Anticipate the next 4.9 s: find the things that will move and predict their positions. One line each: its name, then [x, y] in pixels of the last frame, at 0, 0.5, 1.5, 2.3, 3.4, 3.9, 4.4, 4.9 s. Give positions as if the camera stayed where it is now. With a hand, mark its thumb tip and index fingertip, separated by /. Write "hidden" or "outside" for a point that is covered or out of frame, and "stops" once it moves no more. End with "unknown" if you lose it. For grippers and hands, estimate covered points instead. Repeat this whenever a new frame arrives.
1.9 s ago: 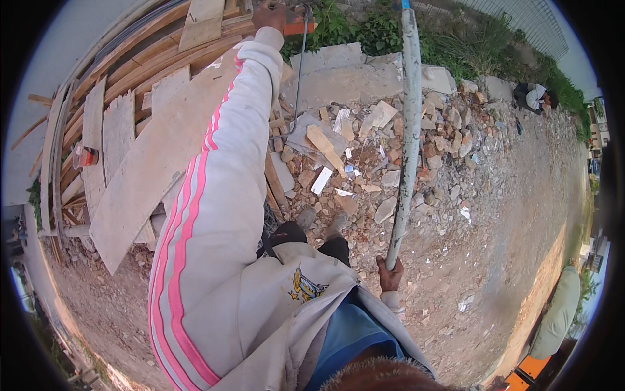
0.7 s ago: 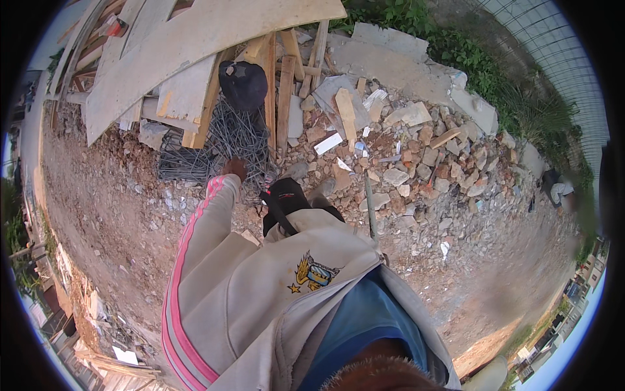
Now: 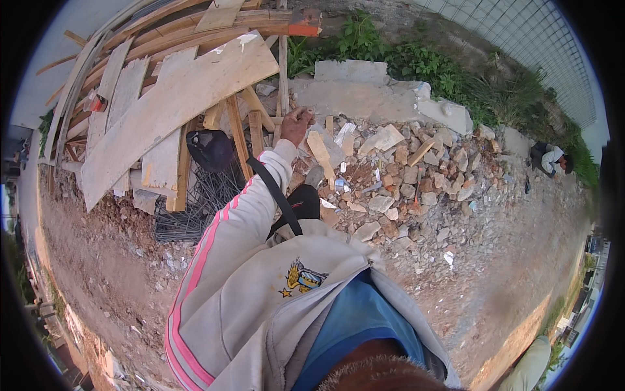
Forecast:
long grey metal pipe: hidden hidden [389, 172] [376, 154] [373, 139] [362, 129] [362, 120] [362, 120]
left hand: [310, 111]/[312, 111] [303, 45]/[307, 50] [307, 46]/[307, 49] [292, 50]/[295, 56] [294, 39]/[290, 46] [301, 31]/[303, 38] [320, 137]/[321, 140] [267, 223]/[267, 220]
right hand: [365, 257]/[367, 260] [380, 227]/[381, 232] [399, 185]/[402, 191] [387, 136]/[390, 136] [409, 123]/[410, 120] [401, 121]/[401, 122] [378, 129]/[378, 129] [345, 124]/[344, 124]

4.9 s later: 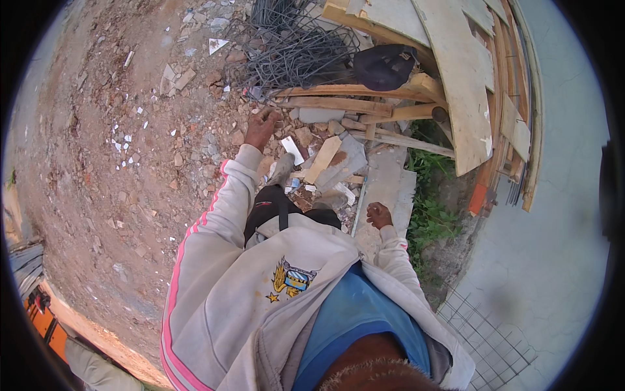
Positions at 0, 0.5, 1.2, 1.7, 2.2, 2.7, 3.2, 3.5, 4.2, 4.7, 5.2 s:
claw hammer with grey and orange handle: hidden hidden hidden hidden [285, 262] [285, 262] [279, 264] [279, 266] [360, 270] [416, 239] [436, 238]
left hand: [275, 114]/[278, 113] [288, 138]/[287, 135] [280, 152]/[278, 151] [457, 190]/[462, 173] [493, 173]/[502, 157] [493, 191]/[501, 178] [481, 190]/[490, 180] [488, 187]/[498, 178] [475, 209]/[487, 207] [465, 172]/[484, 185] [465, 182]/[482, 196]
right hand: [367, 209]/[367, 206] [352, 224]/[350, 222] [343, 246]/[343, 246] [307, 267]/[306, 266] [282, 278]/[278, 277] [283, 259]/[282, 264] [282, 261]/[279, 266] [278, 260]/[272, 262] [352, 263]/[354, 256] [405, 230]/[411, 229] [423, 227]/[430, 223]

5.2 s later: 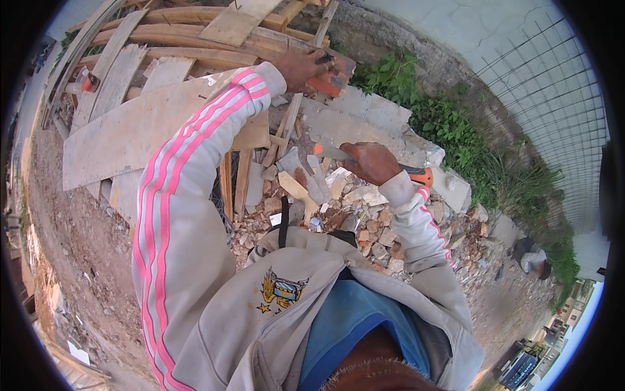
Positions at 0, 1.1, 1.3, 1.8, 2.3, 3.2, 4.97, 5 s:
claw hammer with grey and orange handle: [357, 159] [369, 147] [363, 161] [356, 178] [378, 125] [367, 162] [401, 226] [401, 226]
left hand: [309, 88]/[332, 63] [323, 77]/[335, 66] [322, 76]/[329, 66] [324, 74]/[330, 67] [323, 74]/[328, 69] [322, 76]/[321, 72] [301, 63]/[284, 43] [304, 61]/[287, 42]
right hand: [345, 166]/[347, 152] [352, 148]/[353, 134] [352, 166]/[354, 154] [350, 190]/[341, 177] [363, 136]/[366, 125] [355, 172]/[353, 158] [411, 238]/[413, 236] [409, 236]/[411, 235]

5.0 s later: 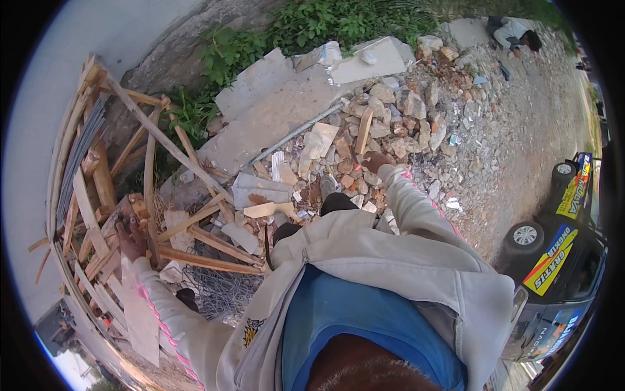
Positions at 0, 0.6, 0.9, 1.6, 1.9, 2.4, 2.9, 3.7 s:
left hand: [131, 211]/[118, 212] [122, 198]/[120, 210] [136, 208]/[133, 218] [140, 216]/[130, 219] [128, 213]/[128, 225] [136, 217]/[134, 227] [132, 213]/[131, 221] [131, 206]/[130, 217]
right hand: [361, 164]/[364, 157] [381, 191]/[385, 191] [323, 145]/[325, 146] [277, 89]/[278, 89] [248, 64]/[249, 64] [223, 84]/[223, 84] [169, 125]/[172, 128] [90, 246]/[94, 249]

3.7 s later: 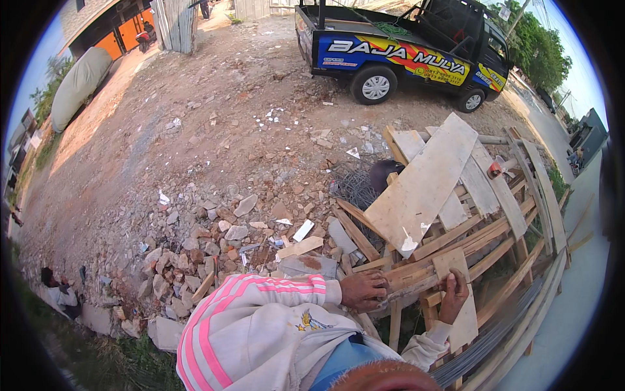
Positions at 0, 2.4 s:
left hand: [376, 306]/[381, 296] [366, 296]/[372, 280]
right hand: [451, 275]/[449, 271] [494, 168]/[498, 168]

